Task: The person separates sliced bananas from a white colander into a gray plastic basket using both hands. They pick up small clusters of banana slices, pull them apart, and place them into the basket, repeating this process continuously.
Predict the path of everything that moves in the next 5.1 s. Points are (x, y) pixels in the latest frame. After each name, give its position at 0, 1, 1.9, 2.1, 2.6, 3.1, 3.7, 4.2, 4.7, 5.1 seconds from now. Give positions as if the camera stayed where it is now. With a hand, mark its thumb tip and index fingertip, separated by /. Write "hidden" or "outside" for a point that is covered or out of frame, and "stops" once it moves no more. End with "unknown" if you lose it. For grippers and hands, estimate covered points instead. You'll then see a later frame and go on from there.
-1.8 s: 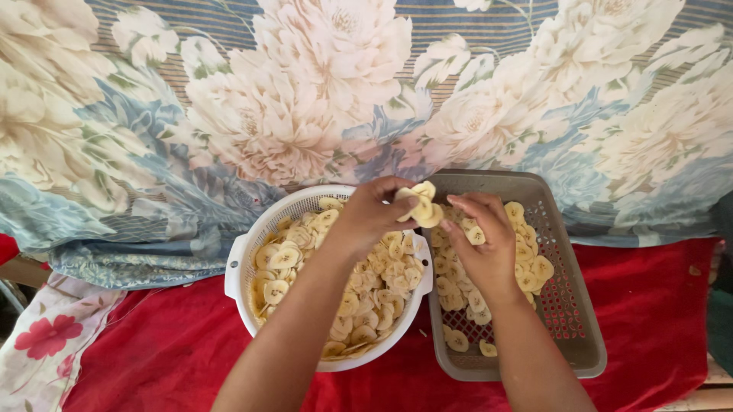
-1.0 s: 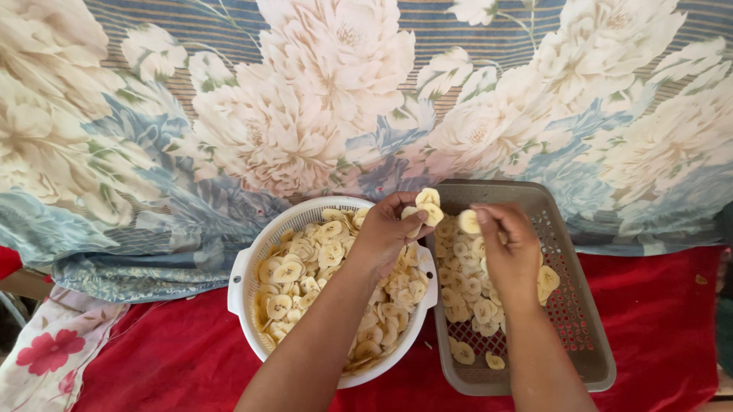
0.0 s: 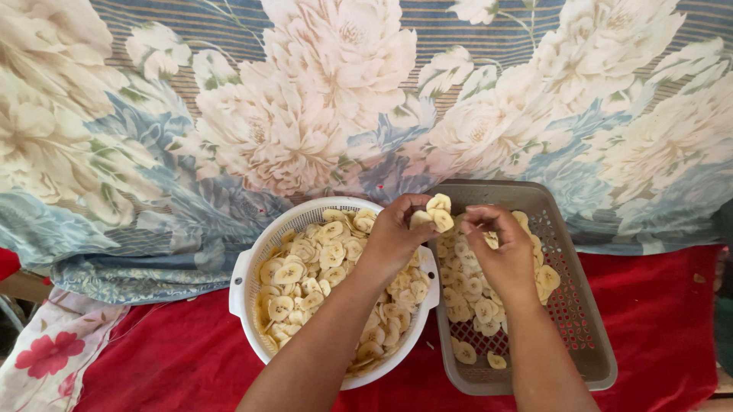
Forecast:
cluster of banana slices: (436, 213) (449, 227) (427, 210) (426, 210) (434, 227) (443, 228) (439, 220) (536, 226) hidden hidden
left hand: (436, 227)/(436, 204) (444, 240)/(451, 217) (424, 222)/(426, 194) (425, 221)/(427, 193) (436, 231)/(442, 203) (445, 230)/(443, 211) (434, 215)/(442, 209) (361, 211)/(378, 197) (354, 229)/(361, 224) (413, 221)/(415, 217)
right hand: (465, 228)/(470, 212) (466, 231)/(474, 210) (420, 276)/(415, 270) (419, 274)/(416, 264) (487, 217)/(487, 206) (460, 231)/(459, 220) (482, 224)/(487, 208) (541, 216)/(549, 200) (537, 216)/(544, 209) (460, 239)/(461, 218)

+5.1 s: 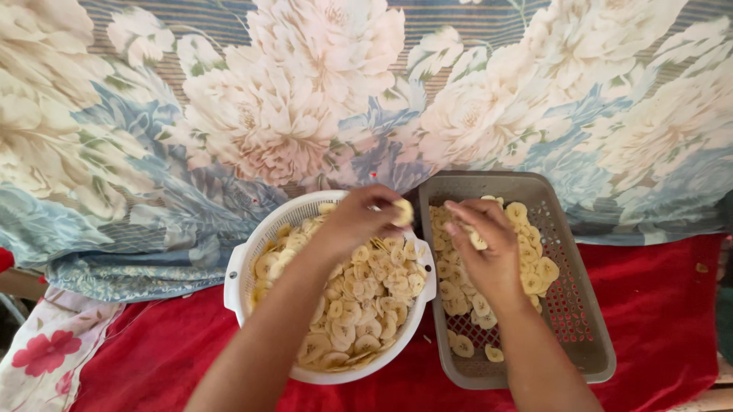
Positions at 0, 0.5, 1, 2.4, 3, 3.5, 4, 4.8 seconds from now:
cluster of banana slices: (402, 213) (449, 219) (440, 218) (445, 218) hidden hidden hidden hidden
left hand: (401, 210)/(404, 207) (445, 230)/(447, 221) (432, 222)/(439, 211) (429, 217)/(432, 202) (377, 220)/(397, 207) (376, 229)/(385, 222) (440, 227)/(441, 219) (422, 213)/(430, 205)
right hand: (447, 227)/(447, 205) (462, 217)/(462, 207) (443, 227)/(446, 208) (459, 221)/(462, 208) (514, 198)/(509, 206) (503, 202)/(500, 205) (450, 230)/(449, 210) (488, 212)/(495, 206)

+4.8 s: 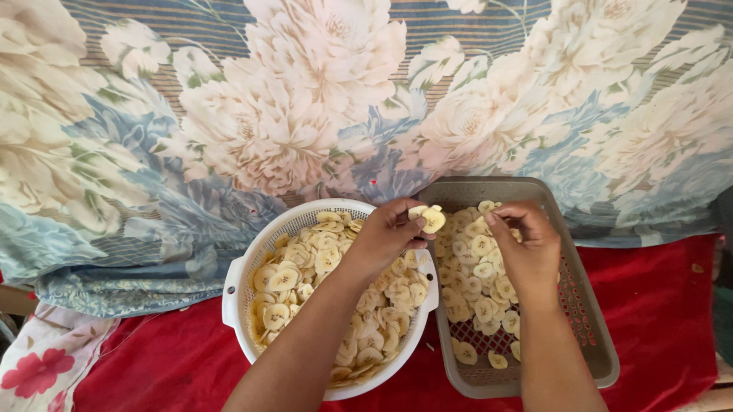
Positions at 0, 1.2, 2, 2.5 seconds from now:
cluster of banana slices: (427, 217) (410, 201) (422, 212) (419, 210)
left hand: (423, 220)/(429, 212) (415, 214)/(411, 198) (432, 223)/(431, 211) (434, 223)/(428, 209)
right hand: (488, 217)/(495, 212) (428, 258)/(419, 246) (446, 227)/(447, 213) (447, 228)/(448, 216)

